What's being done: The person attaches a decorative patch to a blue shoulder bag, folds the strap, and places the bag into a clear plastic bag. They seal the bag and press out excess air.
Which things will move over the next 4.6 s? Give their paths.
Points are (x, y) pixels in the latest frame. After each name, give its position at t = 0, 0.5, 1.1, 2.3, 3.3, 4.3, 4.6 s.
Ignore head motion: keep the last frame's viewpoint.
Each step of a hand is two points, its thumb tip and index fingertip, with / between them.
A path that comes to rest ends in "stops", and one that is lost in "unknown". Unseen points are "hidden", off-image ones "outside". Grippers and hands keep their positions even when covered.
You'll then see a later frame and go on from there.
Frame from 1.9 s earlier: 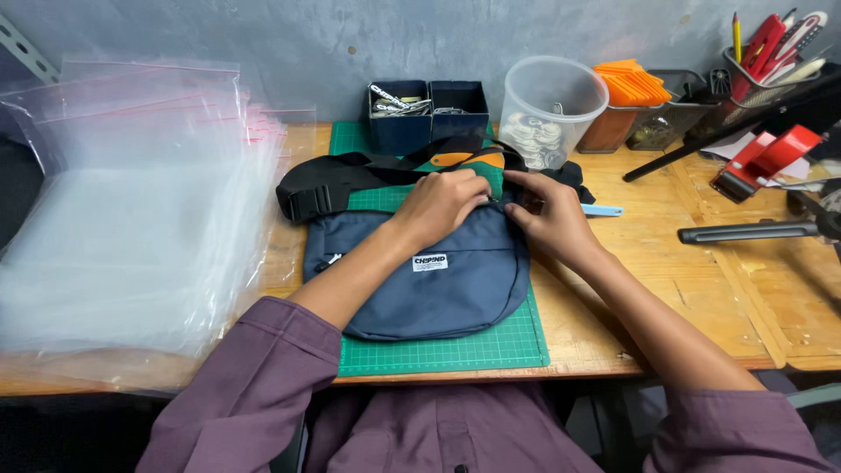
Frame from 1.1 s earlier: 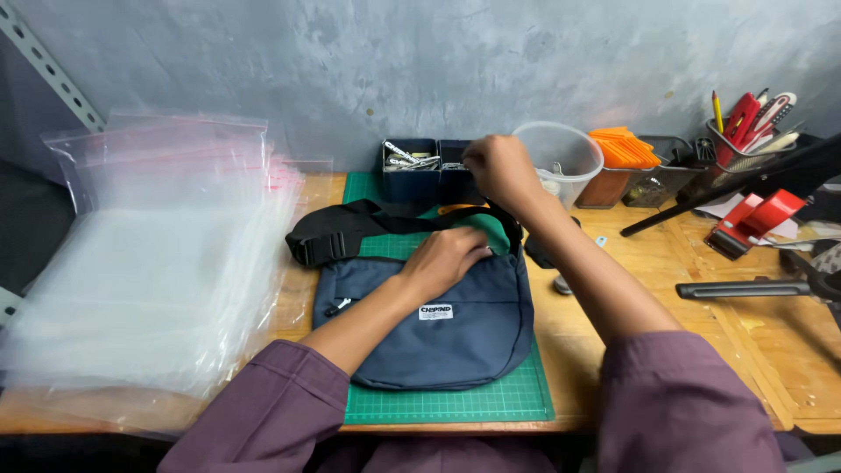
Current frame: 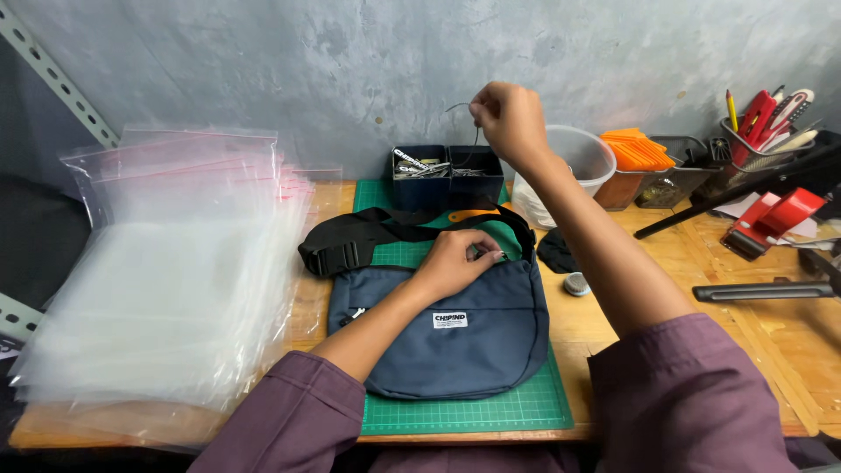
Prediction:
thin tag string: (473, 116) (532, 263) (524, 250) (520, 249) stops
left hand: (499, 254)/(497, 254) (506, 253)/(505, 247) (502, 250)/(505, 245) (504, 247)/(507, 242) (505, 249)/(506, 242) (503, 250)/(505, 243) (497, 246)/(503, 227)
right hand: (478, 108)/(475, 116) (529, 214)/(522, 210) (521, 241)/(519, 238) (526, 244)/(522, 244) (523, 250)/(519, 249) (521, 258)/(516, 255) (524, 251)/(520, 247)

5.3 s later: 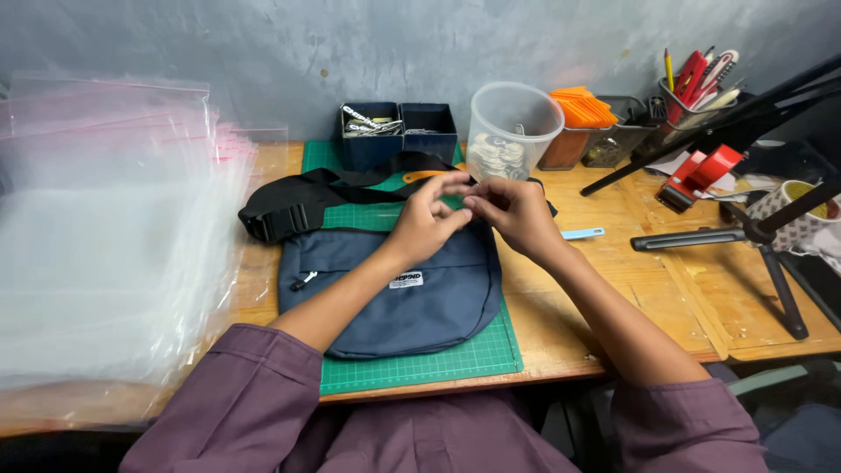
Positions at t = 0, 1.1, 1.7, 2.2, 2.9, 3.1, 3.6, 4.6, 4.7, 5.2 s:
thin tag string: (467, 197) (466, 193) (474, 192) (476, 196) (478, 200) (477, 200) (475, 207) stops
skull-and-crossbones patch tag: hidden (516, 117) (508, 200) (493, 213) (494, 212) (494, 214) stops
left hand: (470, 212)/(467, 178) (469, 196)/(473, 191) (470, 199)/(473, 188) (474, 201)/(476, 191) (478, 210)/(482, 195) (477, 211)/(482, 195) (473, 214)/(486, 204) stops
right hand: (471, 201)/(469, 196) (527, 92)/(529, 87) (519, 192)/(511, 200) (499, 203)/(491, 192) (500, 202)/(491, 191) (498, 203)/(490, 192) (496, 207)/(489, 195) (492, 216)/(492, 199) (491, 214)/(491, 199) (497, 211)/(498, 203)

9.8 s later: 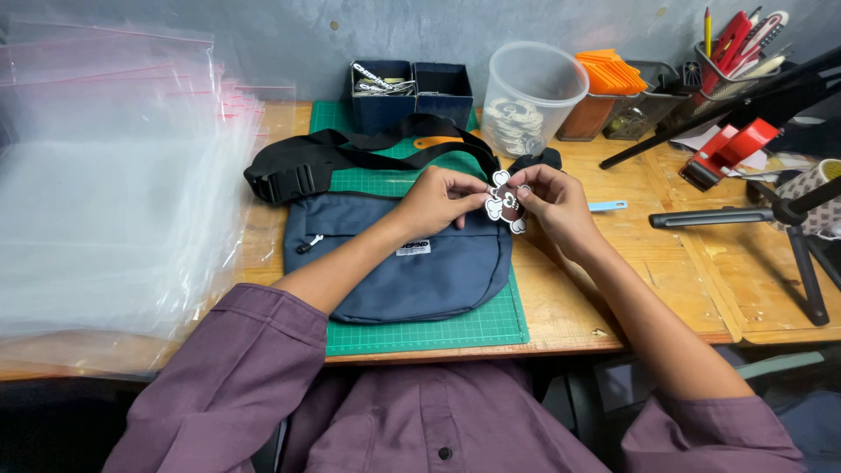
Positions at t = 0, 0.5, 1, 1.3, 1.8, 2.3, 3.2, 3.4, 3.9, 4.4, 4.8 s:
thin tag string: (491, 192) (492, 190) (485, 185) (478, 170) (500, 183) (499, 187) (493, 184) (494, 181) (483, 163) (483, 175) (487, 179)
skull-and-crossbones patch tag: (507, 202) (504, 200) (494, 203) (484, 205) (470, 214) (472, 216) (470, 215) (468, 217) (466, 214) (468, 205) (472, 206)
left hand: (484, 200)/(494, 191) (484, 195)/(492, 182) (478, 184)/(486, 181) (476, 162)/(479, 160) (495, 179)/(498, 186) (497, 191)/(497, 195) (494, 190)/(490, 199) (492, 184)/(490, 194) (490, 178)/(491, 144) (478, 175)/(481, 163) (478, 185)/(484, 173)
right hand: (512, 194)/(506, 183) (521, 185)/(514, 177) (512, 193)/(505, 182) (501, 202)/(497, 195) (504, 186)/(504, 184) (502, 186)/(503, 184) (501, 190)/(495, 179) (502, 179)/(496, 178) (492, 159)/(499, 157) (489, 183)/(495, 180) (497, 177)/(495, 186)

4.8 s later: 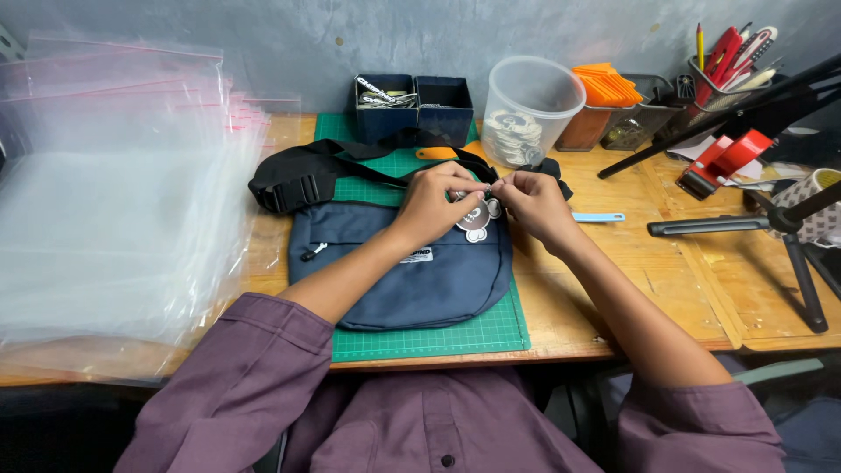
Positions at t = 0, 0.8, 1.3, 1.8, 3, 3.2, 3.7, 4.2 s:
skull-and-crossbones patch tag: (474, 215) (470, 215) (464, 219) (462, 222) (473, 222) (460, 221) (468, 209) (460, 204)
left hand: (480, 194)/(486, 183) (477, 190)/(482, 185) (480, 192)/(478, 193) (477, 184)/(475, 178) (480, 214)/(483, 198) (472, 199)/(480, 182) (412, 225)/(413, 205) (414, 213)/(409, 204)
right hand: (499, 187)/(497, 196) (486, 190)/(482, 194) (488, 187)/(484, 193) (490, 180)/(491, 182) (506, 184)/(510, 180) (496, 190)/(499, 181) (492, 205)/(495, 196) (491, 195)/(492, 190)

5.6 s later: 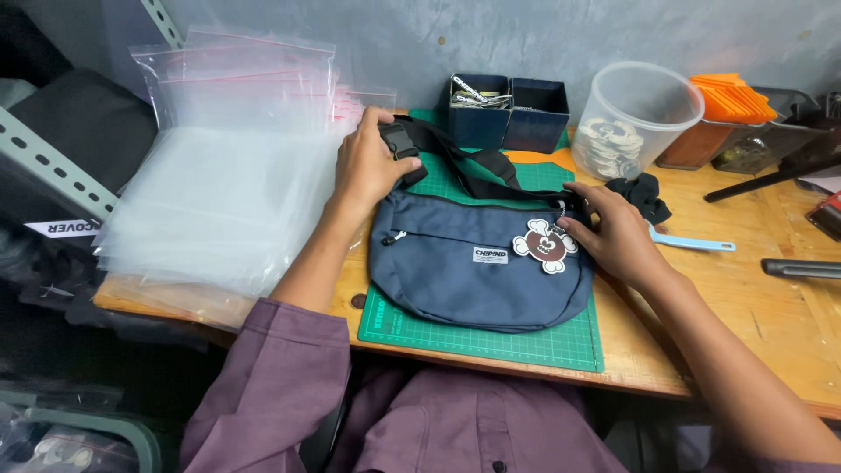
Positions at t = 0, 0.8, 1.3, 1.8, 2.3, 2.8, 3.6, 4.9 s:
blue shoulder bag with black strap: (478, 258) (478, 259) (478, 259) (475, 288) (476, 292) (474, 284) stops
left hand: (412, 164)/(389, 122) (435, 169)/(432, 129) (364, 145)/(375, 128) (393, 168)/(389, 135) (308, 121)/(319, 101) (314, 148)/(326, 143) (447, 194)/(470, 162) (441, 205)/(421, 186)
right hand: (565, 223)/(569, 183) (564, 227)/(562, 191) (563, 228)/(564, 191) (569, 222)/(571, 204) (618, 223)/(586, 192) (588, 207)/(586, 202) (487, 203)/(493, 191) (511, 210)/(515, 194)

